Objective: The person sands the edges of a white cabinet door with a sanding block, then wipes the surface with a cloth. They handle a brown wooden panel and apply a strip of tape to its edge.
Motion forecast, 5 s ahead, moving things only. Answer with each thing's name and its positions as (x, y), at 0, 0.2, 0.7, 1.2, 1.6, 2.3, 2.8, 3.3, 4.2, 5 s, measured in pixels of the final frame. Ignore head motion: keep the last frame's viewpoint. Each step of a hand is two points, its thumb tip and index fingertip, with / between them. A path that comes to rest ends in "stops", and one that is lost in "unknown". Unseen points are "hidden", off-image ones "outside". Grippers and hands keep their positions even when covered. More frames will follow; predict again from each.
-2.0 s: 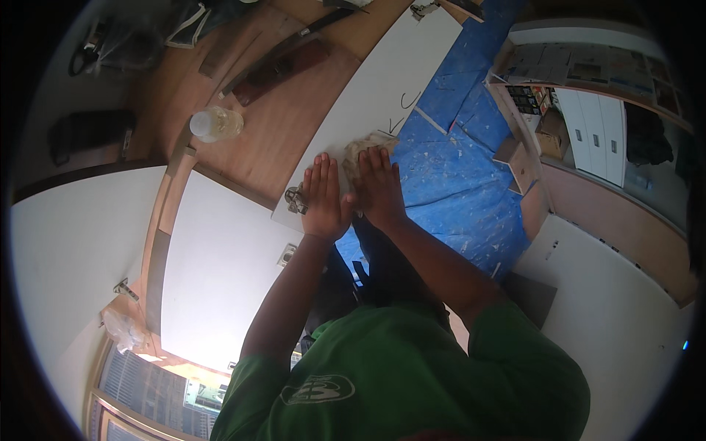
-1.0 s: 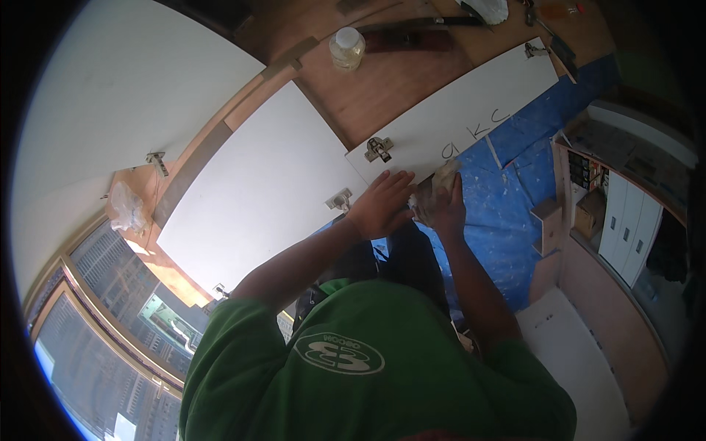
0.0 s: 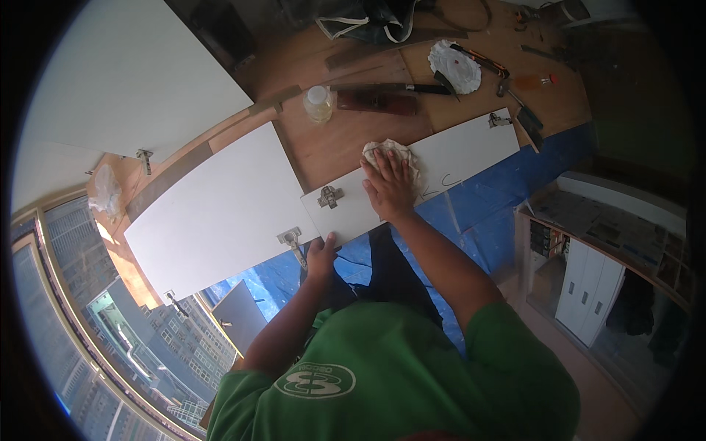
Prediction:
narrow cabinet door, white on one side and brown on the other: (425, 168) (410, 177) (417, 166) (414, 168) (406, 173) (411, 172) (414, 172) (409, 173) (407, 163) (412, 158)
beige wiping cloth: (393, 161) (465, 140) (387, 165) (442, 164) (521, 144) (474, 143) (345, 220) (507, 158) (493, 194) (491, 240)
left hand: (331, 234)/(334, 240) (326, 232)/(330, 236) (324, 234)/(327, 237) (317, 236)/(319, 241) (315, 237)/(318, 239) (317, 239)/(326, 240) (307, 253)/(326, 247) (319, 244)/(318, 241) (319, 252)/(318, 253) (352, 220)/(367, 189)
right hand: (369, 179)/(368, 157) (434, 143)/(441, 123) (370, 191)/(361, 168) (412, 181)/(417, 156) (501, 144)/(511, 132) (450, 149)/(454, 129) (342, 250)/(321, 239) (489, 164)/(493, 148) (485, 187)/(485, 180) (480, 228)/(479, 223)

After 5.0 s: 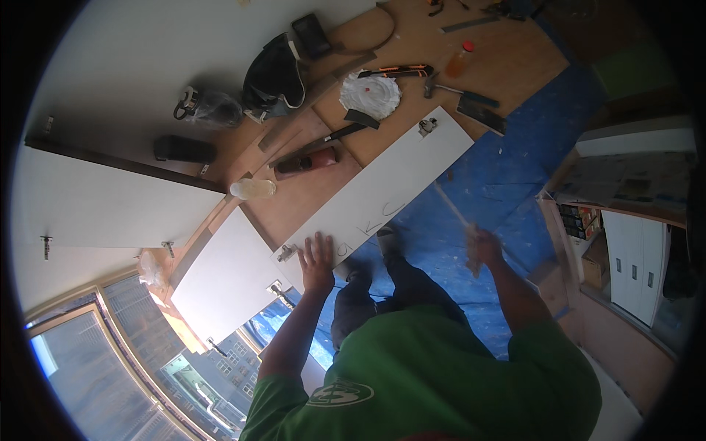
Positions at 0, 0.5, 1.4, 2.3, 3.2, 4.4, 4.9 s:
narrow cabinet door, white on one side and brown on the other: (375, 193) (366, 186) (358, 175) (385, 204) outside (321, 243) (301, 260)
beige wiping cloth: (473, 249) (463, 246) (522, 120) (497, 75) stops
left hand: (323, 265)/(326, 237) (309, 263)/(307, 237) (294, 256)/(286, 253) (326, 295)/(324, 316) (433, 223)/(403, 209) (238, 396)/(199, 332) (213, 368)/(229, 327)
right hand: (474, 236)/(473, 231) (465, 233)/(464, 226) (529, 111)/(529, 99) (436, 115)/(411, 130) unknown

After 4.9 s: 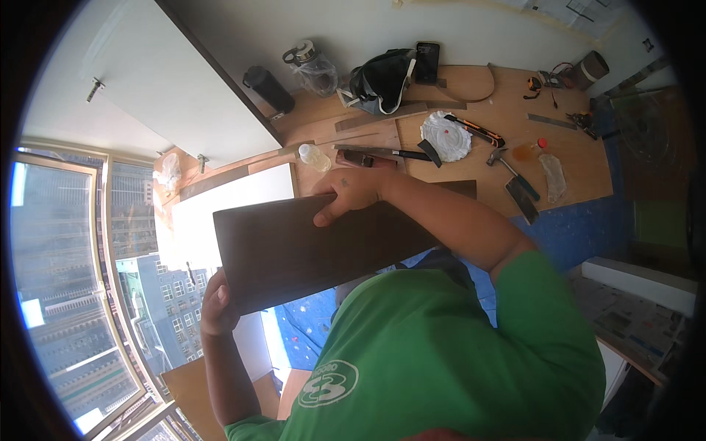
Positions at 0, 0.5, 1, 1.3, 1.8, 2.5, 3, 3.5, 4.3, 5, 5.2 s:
narrow cabinet door, white on one side and brown on the other: (336, 240) (340, 243) (346, 219) (347, 211) (344, 236) (561, 212) (490, 178) (376, 240) (391, 270) (361, 264) (355, 258)
left hand: (224, 291)/(251, 263) (250, 273)/(258, 253) (226, 242)/(243, 232) (219, 247)/(236, 232) (257, 313)/(261, 269) (532, 380)/(518, 256) (465, 360)/(456, 209) (320, 333)/(309, 271) (326, 355)/(317, 333) (285, 313)/(272, 284) (281, 297)/(268, 272)
right hand: (318, 227)/(317, 215) (442, 195)/(446, 190) (468, 221)/(446, 211) (464, 204)/(445, 198) (465, 215)/(456, 206) (484, 212)/(471, 212) (487, 234)/(475, 238) (500, 173)/(499, 175) (483, 184)/(488, 180) (331, 188)/(350, 200) (271, 246)/(302, 254)

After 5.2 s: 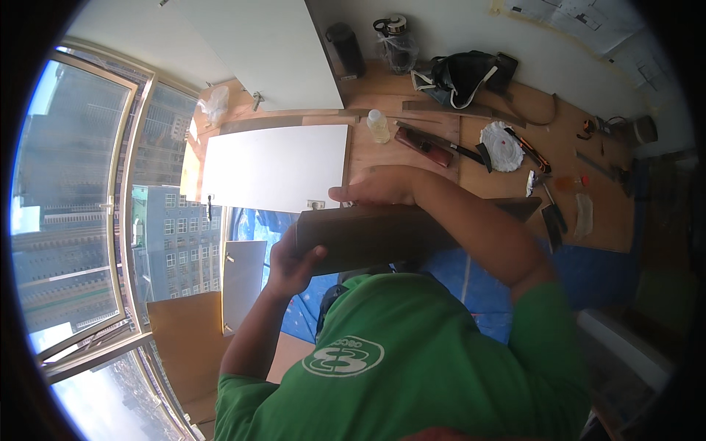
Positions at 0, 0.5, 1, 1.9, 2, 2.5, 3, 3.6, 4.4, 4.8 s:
narrow cabinet door, white on one side and brown on the other: (397, 232) (410, 220) (415, 212) (413, 215) (415, 216) (422, 208) (424, 202) (423, 207) (418, 203) (418, 204)
left hand: (324, 248)/(317, 218) (324, 206)/(323, 197) (327, 188)/(324, 193) (324, 194)/(317, 204) (322, 192)/(316, 203) (317, 179)/(310, 190) (358, 279)/(358, 254) (453, 238)/(457, 227) (462, 237)/(472, 232) (441, 265)/(442, 255)
right hand: (330, 193)/(354, 211) (340, 157)/(348, 156) (339, 156)/(349, 154) (373, 266)/(379, 274) (382, 259)/(385, 260) (466, 259)/(463, 273) (538, 245)/(555, 233) (515, 234)/(522, 230) (498, 232)/(499, 233) (505, 267)/(505, 269)

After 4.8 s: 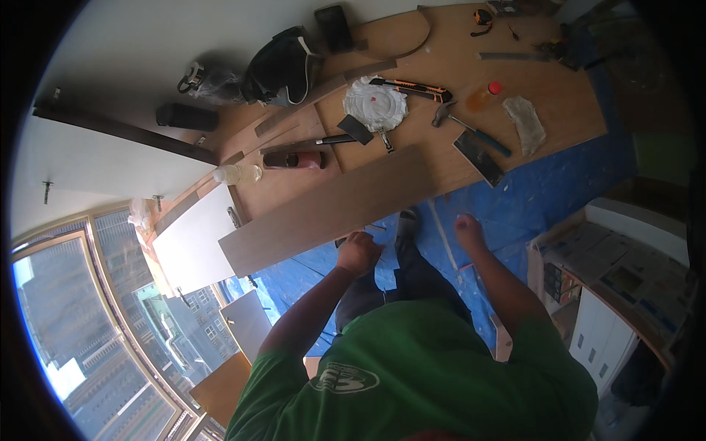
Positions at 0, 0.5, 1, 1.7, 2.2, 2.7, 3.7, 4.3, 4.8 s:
long flat metal file: (511, 56) (511, 56) (511, 56) (504, 60) (498, 64) (517, 45) (450, 320) (423, 358) (357, 315)
left hand: (378, 257)/(376, 245) (321, 288)/(317, 281) (307, 289)/(304, 289) (386, 332)/(382, 332) (413, 310)/(405, 313) (366, 311)/(360, 311) (258, 265)/(256, 260) (257, 262)/(252, 260) (261, 269)/(262, 270)
right hand: (453, 222)/(456, 223) (468, 264)/(470, 259) (477, 255)/(480, 256) (511, 69)/(510, 56) (510, 66)/(511, 60) (535, 54)/(531, 48) (461, 317)/(460, 318) (425, 364)/(423, 367) (367, 318)/(371, 323)

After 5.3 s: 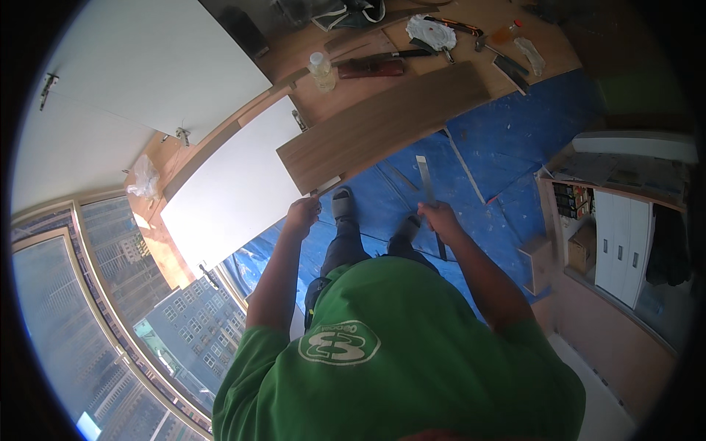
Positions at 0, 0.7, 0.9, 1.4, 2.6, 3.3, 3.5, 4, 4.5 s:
narrow cabinet door, white on one side and brown on the other: (381, 123) (381, 123) (386, 128) (383, 134) (489, 108) (496, 88) (491, 87) (483, 86) (477, 88)
long flat metal file: (430, 201) (402, 187) (409, 190) (403, 168) (517, 151) (485, 135) (491, 137) (529, 135) (584, 203)
left hand: (315, 195)/(318, 203) (328, 206)/(318, 207) (302, 184)/(293, 186) (299, 164)/(305, 179) (513, 252)/(511, 150) (609, 115)/(547, 86) (607, 111)/(550, 86) (604, 111)/(553, 90) (583, 101)/(535, 89)
right hand: (418, 205)/(420, 214) (392, 187)/(393, 198) (398, 188)/(397, 200) (394, 161)/(388, 169) (526, 136)/(513, 139) (489, 114)/(484, 116) (492, 121)/(484, 121) (529, 157)/(516, 158) (576, 236)/(583, 206)

